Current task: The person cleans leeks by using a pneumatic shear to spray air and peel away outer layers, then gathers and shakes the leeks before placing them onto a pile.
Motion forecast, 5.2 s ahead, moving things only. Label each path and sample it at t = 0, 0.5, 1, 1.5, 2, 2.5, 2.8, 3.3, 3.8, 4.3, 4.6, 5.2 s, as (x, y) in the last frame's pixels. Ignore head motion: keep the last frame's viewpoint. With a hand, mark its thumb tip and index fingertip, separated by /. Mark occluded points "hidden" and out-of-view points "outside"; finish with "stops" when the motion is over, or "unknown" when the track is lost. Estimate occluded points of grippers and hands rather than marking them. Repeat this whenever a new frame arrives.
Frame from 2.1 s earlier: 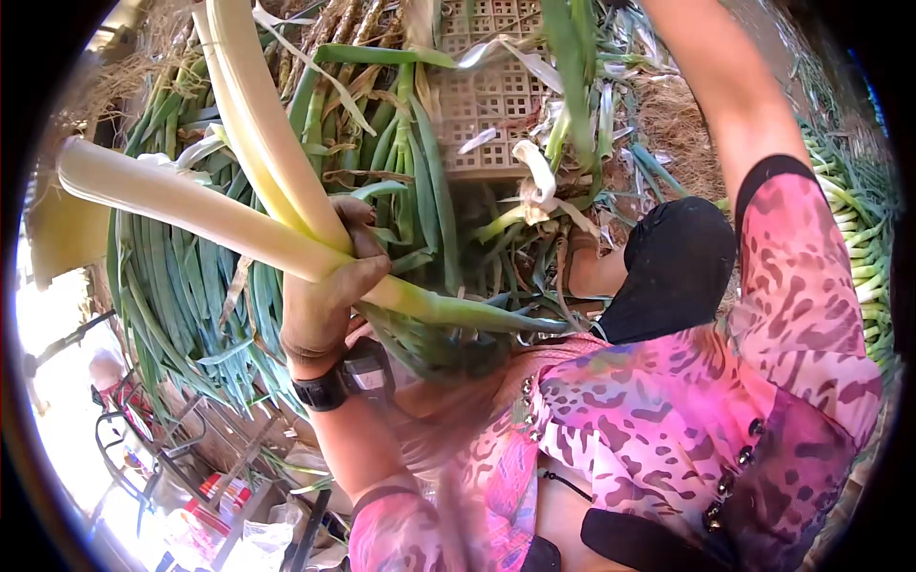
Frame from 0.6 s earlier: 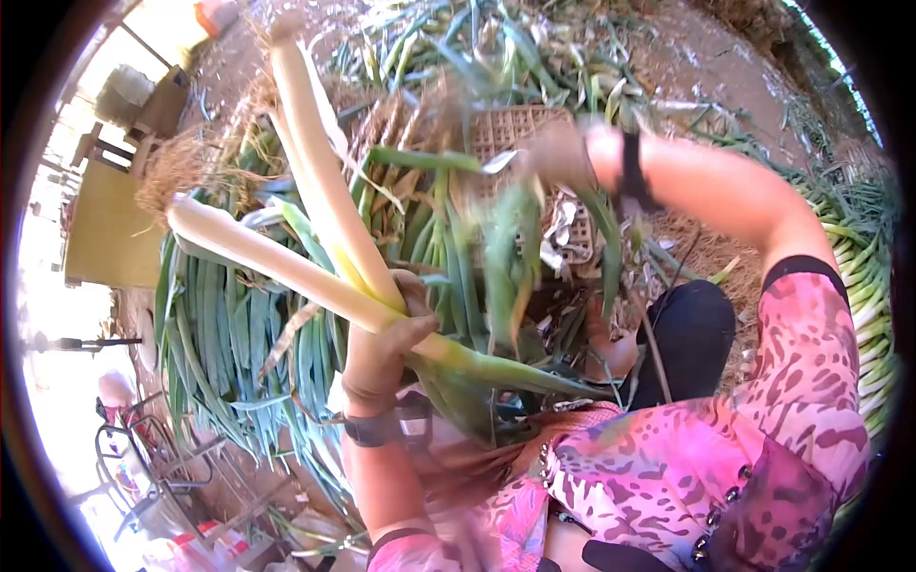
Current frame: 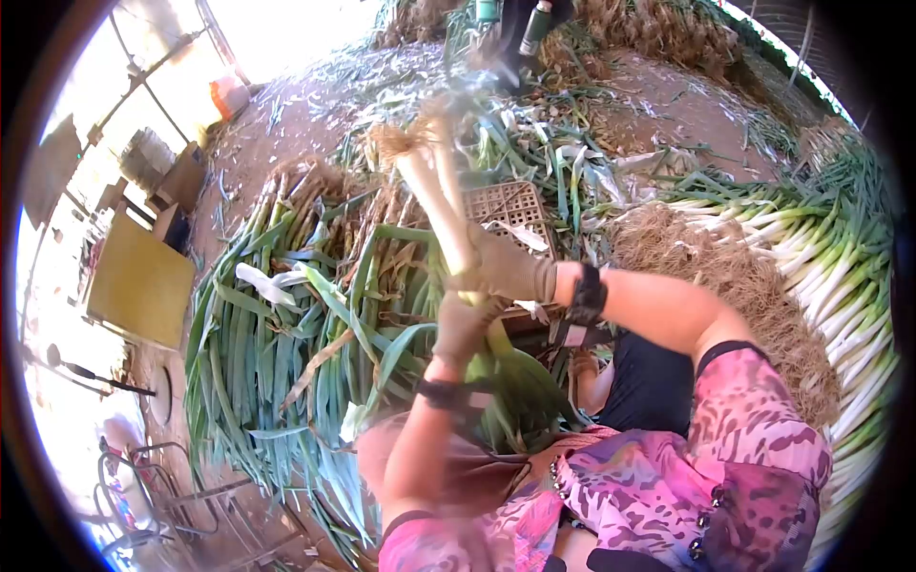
bunch of peeled leeks: (479, 297) (588, 288) (820, 353) hidden hidden hidden hidden hidden hidden hidden hidden hidden
metal pneumatic air gun with hose: hidden hidden hidden hidden hidden hidden hidden hidden (637, 294) (511, 292) (516, 289) (508, 292)
leek with green leaves: (437, 274) (437, 274) (437, 274) (437, 274) (437, 274) (437, 274) (437, 274) (437, 274) (437, 274) (437, 274) (437, 274) (473, 283)
left hand: (505, 295)/(487, 278) (611, 305)/(605, 297) (791, 357)/(805, 312) (788, 228)/(787, 192) (757, 310)/(752, 297) (575, 370)/(566, 364) (611, 365)/(614, 354) (540, 385)/(544, 381) (634, 353)/(629, 347) (567, 357)/(569, 362) (447, 291)/(434, 283) (485, 319)/(466, 317)
right hand: (445, 278)/(451, 238) (617, 285)/(606, 252) (833, 344)/(841, 333) unknown

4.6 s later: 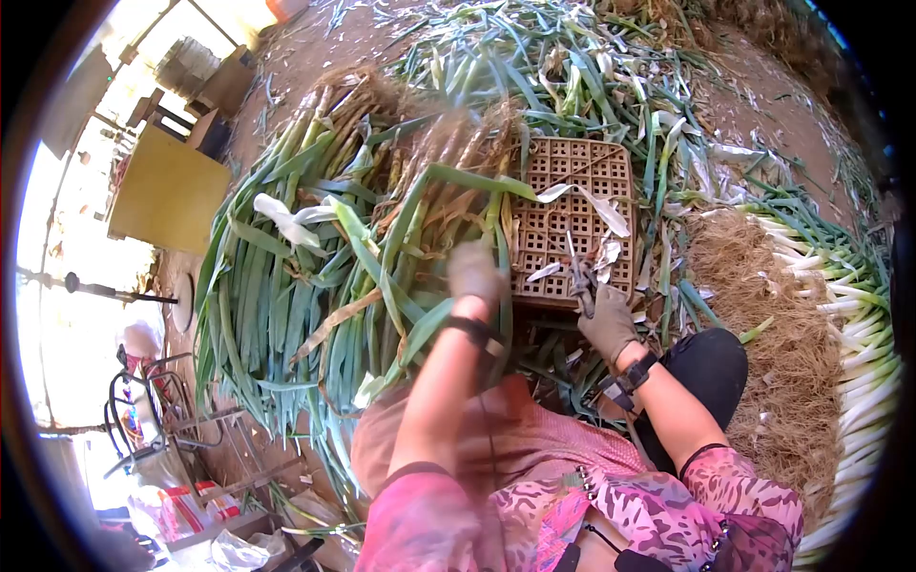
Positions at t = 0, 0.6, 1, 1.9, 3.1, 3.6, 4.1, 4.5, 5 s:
metal pneumatic air gun with hose: (581, 282) (572, 285) (623, 280) (574, 323) (574, 236) (563, 247) (572, 255) (506, 325) (563, 300)
leek with green leaves: (491, 222) (532, 269) (596, 257) (544, 293) (562, 273) stops
leek with yellowish-green neck: hidden hidden hidden hidden hidden hidden hidden (372, 256) (415, 267)
left hand: (500, 267)/(486, 252) (537, 317)/(516, 304) (605, 319)/(573, 305) (536, 317)/(537, 306) (553, 301)/(556, 305) (552, 305)/(542, 316) (616, 321)/(612, 335) (386, 255)/(355, 246) (491, 292)/(474, 284)
right hand: (583, 316)/(601, 288) (569, 316)/(586, 283) (613, 312)/(610, 275) (580, 354)/(594, 325) (579, 265)/(595, 249) (576, 274)/(586, 256) (577, 284)/(593, 259) (533, 363)/(525, 328) (562, 331)/(568, 308)

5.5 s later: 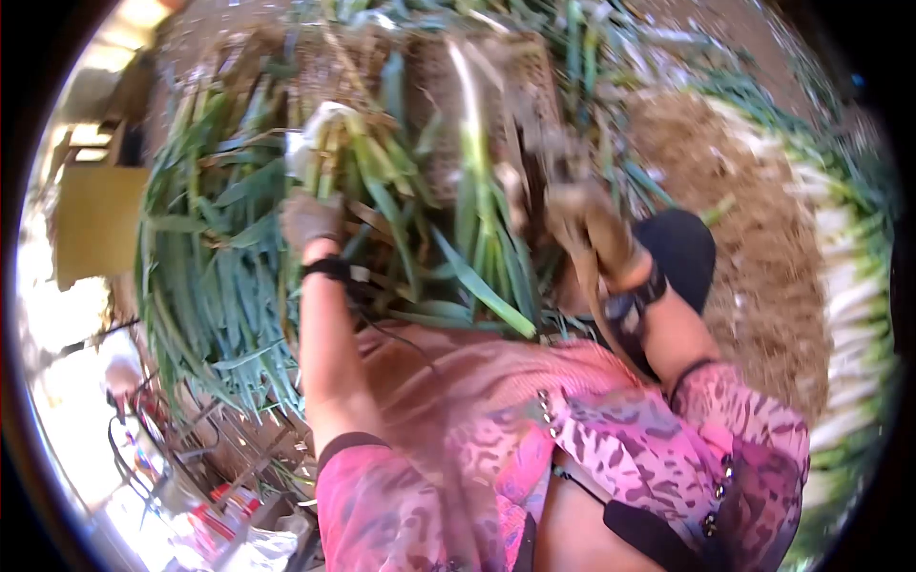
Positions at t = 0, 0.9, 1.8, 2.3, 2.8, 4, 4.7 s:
metal pneumatic air gun with hose: (555, 164) (509, 193) (523, 198) (520, 258) (535, 278) (481, 142) (510, 192)
leek with yellowish-green neck: (326, 183) (320, 177) (443, 181) (478, 180) (489, 187) (500, 194) (498, 189)
leek with green leaves: hidden hidden (380, 157) (380, 157) (380, 157) (380, 157) (430, 153)
left hand: (341, 197)/(303, 197) (343, 198)/(328, 200) (436, 224)/(422, 218) (467, 213)/(466, 200) (485, 229)/(488, 225) (520, 241)/(518, 235) (423, 193)/(403, 180)
right hand: (552, 184)/(542, 205) (509, 227)/(512, 210) (526, 243)/(533, 228) (534, 299)/(542, 267) (550, 318)/(561, 289) (493, 173)/(512, 156) (512, 229)/(517, 210)

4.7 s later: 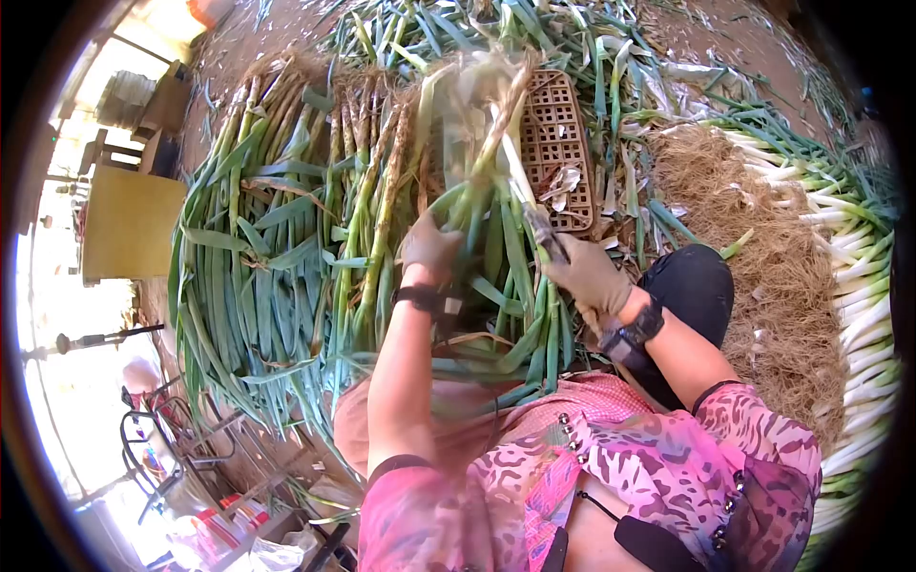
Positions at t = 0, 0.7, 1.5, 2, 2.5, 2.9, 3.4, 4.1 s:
metal pneumatic air gun with hose: (544, 233) (504, 277) (497, 188) (503, 178) (524, 203) (497, 261) (501, 241) (488, 204)
leek with green leaves: (469, 193) (464, 196) (467, 208) (470, 206) (555, 269) (494, 223) stops
left hand: (461, 230)/(442, 217) (463, 223)/(445, 214) (461, 240)/(456, 235) (467, 248)/(456, 241) (539, 262)/(529, 264) (412, 248)/(405, 247) (480, 236)/(463, 230) (493, 282)/(483, 271)
right hand: (545, 268)/(549, 250) (514, 310)/(527, 289) (502, 218)/(518, 213) (510, 204)/(518, 178) (529, 230)/(546, 221) (516, 289)/(529, 272) (509, 273)/(525, 262) (497, 233)/(514, 227)

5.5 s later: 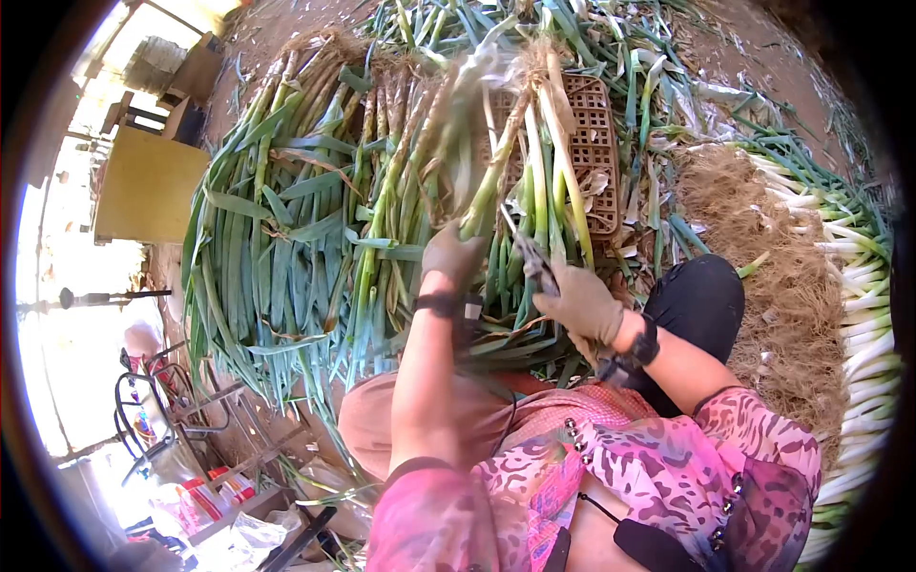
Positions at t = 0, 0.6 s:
metal pneumatic air gun with hose: (535, 265) (514, 285)
right hand: (540, 297)/(554, 282) (529, 312)/(540, 296)

